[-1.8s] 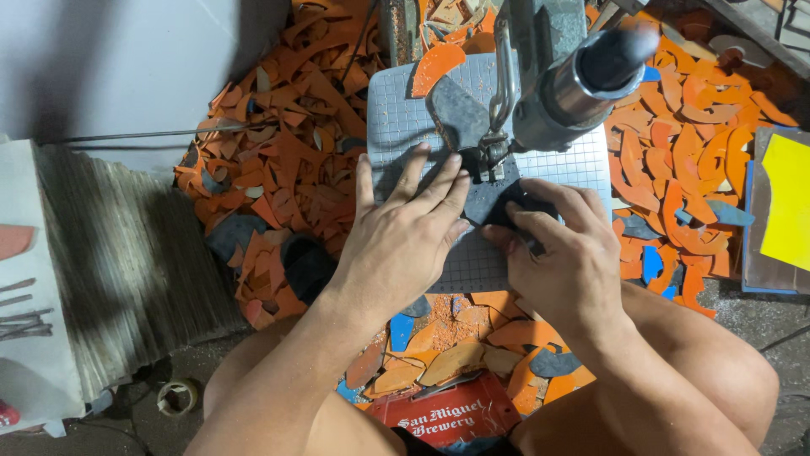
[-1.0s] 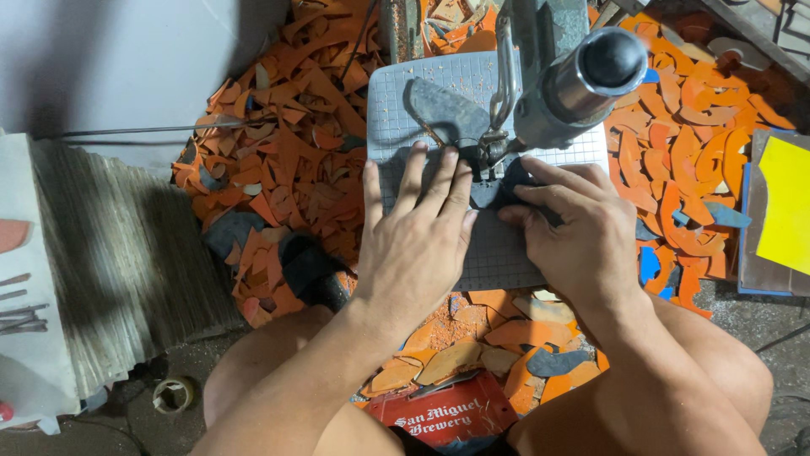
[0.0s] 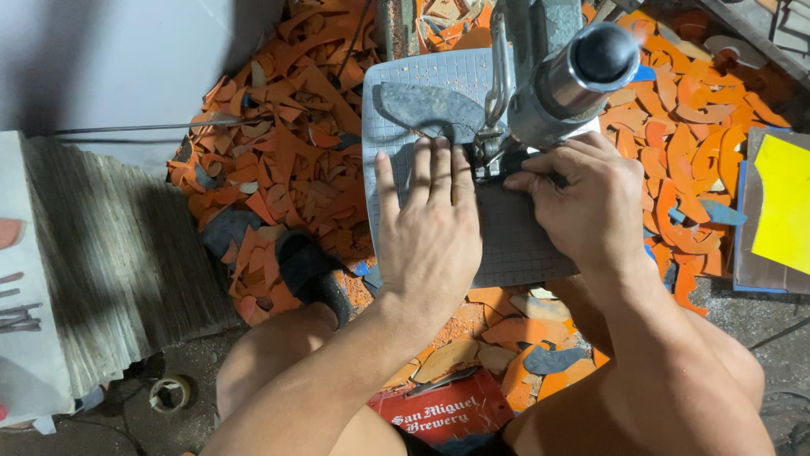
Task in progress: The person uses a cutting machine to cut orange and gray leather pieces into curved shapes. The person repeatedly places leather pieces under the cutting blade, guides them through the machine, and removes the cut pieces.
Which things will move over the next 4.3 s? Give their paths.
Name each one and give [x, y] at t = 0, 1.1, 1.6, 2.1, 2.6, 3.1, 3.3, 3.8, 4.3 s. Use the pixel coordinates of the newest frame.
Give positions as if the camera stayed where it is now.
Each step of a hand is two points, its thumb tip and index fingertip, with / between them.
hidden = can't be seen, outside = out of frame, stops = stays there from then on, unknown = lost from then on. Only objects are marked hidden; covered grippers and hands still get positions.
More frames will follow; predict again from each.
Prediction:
gray curved leather piece: [487, 152] [484, 130] [548, 140] [672, 153] stops
orange curved leather piece: hidden hidden hidden hidden hidden [482, 302] [482, 228] [474, 221] [472, 209]
left hand: [458, 201]/[450, 147] [460, 188]/[446, 134] [444, 175]/[444, 119] [335, 97]/[286, 45] [371, 129]/[363, 141] [400, 164]/[396, 149] [446, 248]/[450, 216] [437, 247]/[434, 201] [439, 229]/[433, 189]
right hand: [516, 180]/[525, 163] [534, 148]/[520, 134] [552, 98]/[566, 87] [617, 230]/[632, 230] [481, 321]/[487, 301] [517, 324]/[502, 324] [516, 270]/[484, 249] [539, 254]/[526, 231] [534, 243]/[518, 218]

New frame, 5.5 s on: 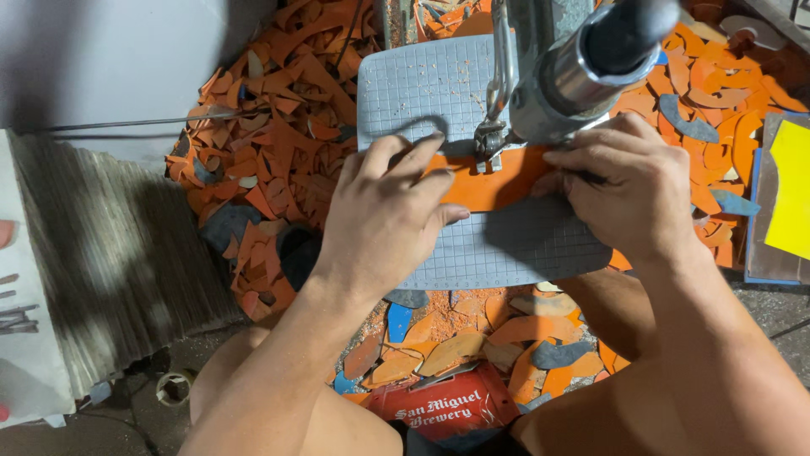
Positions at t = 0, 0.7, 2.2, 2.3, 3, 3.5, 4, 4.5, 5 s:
orange curved leather piece: [491, 181] [499, 176] [487, 182] [487, 182] [485, 170] [486, 161] [489, 174] [493, 166] [491, 154]
left hand: [467, 219]/[440, 189] [490, 210]/[464, 194] [475, 246]/[469, 212] [480, 244]/[474, 212] [499, 235]/[491, 205] [509, 228]/[499, 195] [465, 220]/[464, 168] [476, 221]/[469, 167] [479, 221]/[469, 165]
right hand: [562, 179]/[557, 155] [554, 147]/[559, 118] [516, 204]/[522, 168] [517, 196]/[524, 161] [523, 175]/[522, 153] [522, 160]/[526, 149] [501, 232]/[510, 211] [517, 216]/[524, 197] [528, 199]/[539, 154]

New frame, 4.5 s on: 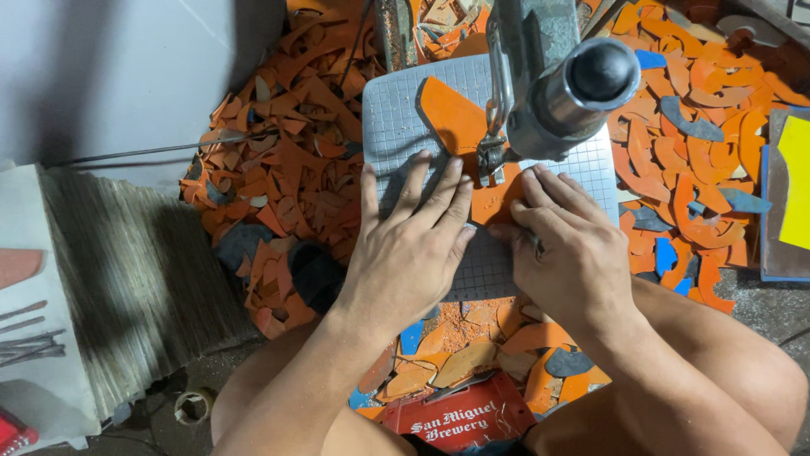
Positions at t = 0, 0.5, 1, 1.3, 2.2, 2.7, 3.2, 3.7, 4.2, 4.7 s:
orange curved leather piece: [487, 180] [485, 168] [483, 157] [476, 148] [466, 120] [453, 86] hidden hidden hidden hidden
orange curved leather piece: hidden hidden hidden hidden hidden hidden hidden hidden [473, 383] [500, 220]
left hand: [474, 233]/[464, 182] [476, 233]/[464, 180] [475, 217]/[463, 176] [471, 209]/[460, 175] [457, 177]/[454, 143] [431, 171]/[468, 146] [318, 162]/[289, 112] [348, 198]/[331, 188] [360, 157]/[346, 146] [455, 272]/[447, 231]
right hand: [514, 226]/[519, 208] [523, 210]/[531, 166] [528, 196]/[533, 176] [527, 184]/[536, 166] [544, 156]/[530, 147] [584, 139]/[578, 118] [623, 230]/[636, 218] [485, 336]/[504, 296] [541, 423]/[498, 373] [565, 245]/[539, 211]

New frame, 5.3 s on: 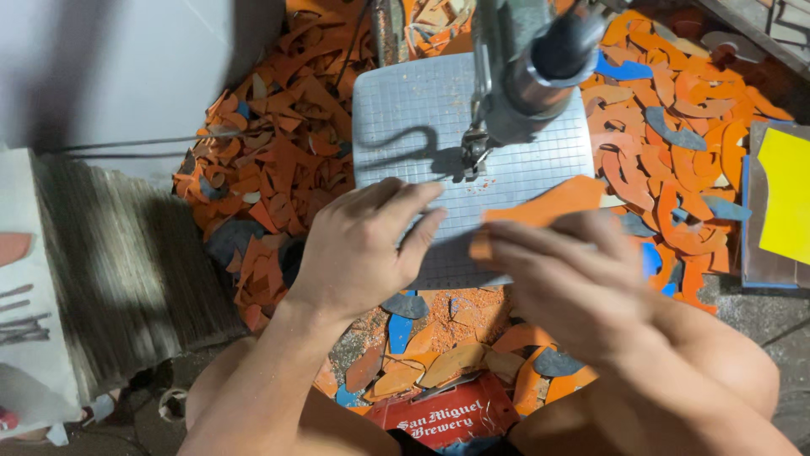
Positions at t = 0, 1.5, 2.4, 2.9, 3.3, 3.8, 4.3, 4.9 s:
orange curved leather piece: [542, 213] [466, 200] [476, 193] [476, 187] [473, 191] [459, 202] [459, 187] [460, 180]
left hand: [438, 219]/[433, 193] [434, 223]/[416, 181] [462, 221]/[428, 186] [476, 213]/[435, 187] [465, 230]/[434, 182] [437, 253]/[433, 217] [459, 249]/[446, 210] [478, 242]/[458, 201]
right hand: [509, 269]/[506, 251] [522, 220]/[514, 199] [528, 166]/[537, 139] [544, 116]/[551, 108] [527, 159]/[533, 138] [484, 226]/[491, 189] [491, 203]/[496, 166] [497, 186]/[501, 169]

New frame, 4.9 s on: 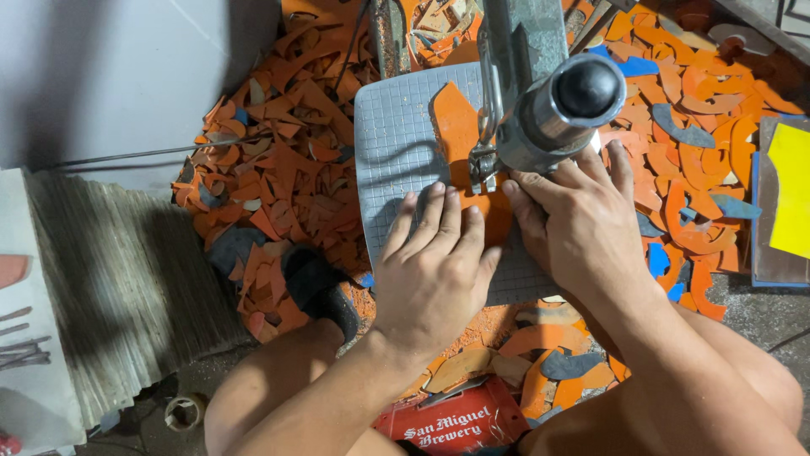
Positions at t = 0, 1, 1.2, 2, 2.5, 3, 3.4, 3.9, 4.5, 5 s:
orange curved leather piece: [476, 187] [483, 178] [482, 175] [478, 163] [472, 150] [467, 136] [461, 130] [446, 90] [437, 74] hidden
left hand: [494, 251]/[474, 209] [465, 245]/[458, 194] [464, 240]/[460, 191] [466, 227]/[461, 183] [460, 220]/[459, 174] [459, 213]/[458, 170] [458, 207]/[452, 173] [446, 194]/[444, 156] [410, 192]/[422, 161] [321, 152]/[288, 118]
right hand: [513, 194]/[517, 176] [517, 237]/[516, 215] [516, 227]/[516, 208] [516, 207]/[519, 183] [518, 191]/[517, 173] [518, 179]/[511, 165] [532, 162]/[516, 154] [540, 149]/[528, 129] [556, 150]/[544, 139] [632, 197]/[652, 192]

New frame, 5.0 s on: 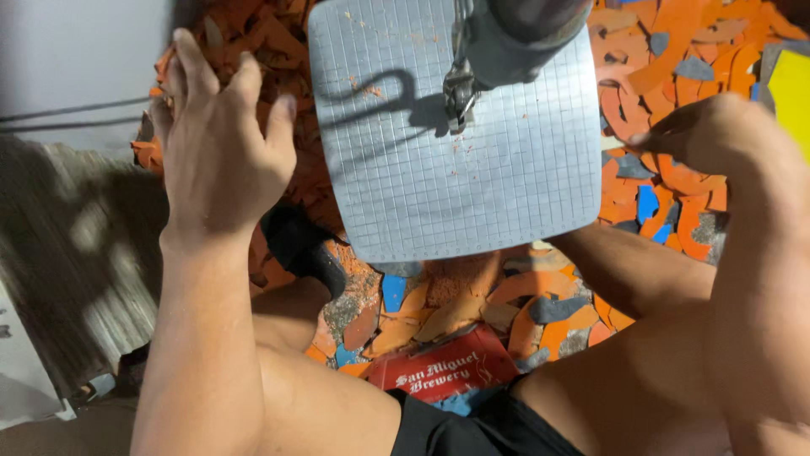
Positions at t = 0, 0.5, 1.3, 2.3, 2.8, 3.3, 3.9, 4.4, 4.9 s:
red-orange wavy leather piece: hidden hidden [499, 280] [488, 174] [484, 153] [484, 151] [482, 147] [473, 149] [469, 146]
left hand: [283, 99]/[243, 61] [316, 135]/[294, 120] [331, 115]/[320, 104] [449, 237]/[436, 189] [445, 209]/[434, 172] [445, 202]/[433, 164] [434, 185]/[427, 152] [422, 163]/[420, 141] [410, 134]/[400, 101]
right hand: [630, 141]/[652, 136] [518, 259]/[518, 247] [552, 303]/[530, 272] [545, 204]/[519, 170] [547, 162]/[522, 122] [549, 157]/[524, 114] [553, 160]/[525, 123] [506, 177]/[520, 137] [484, 181]/[515, 151]

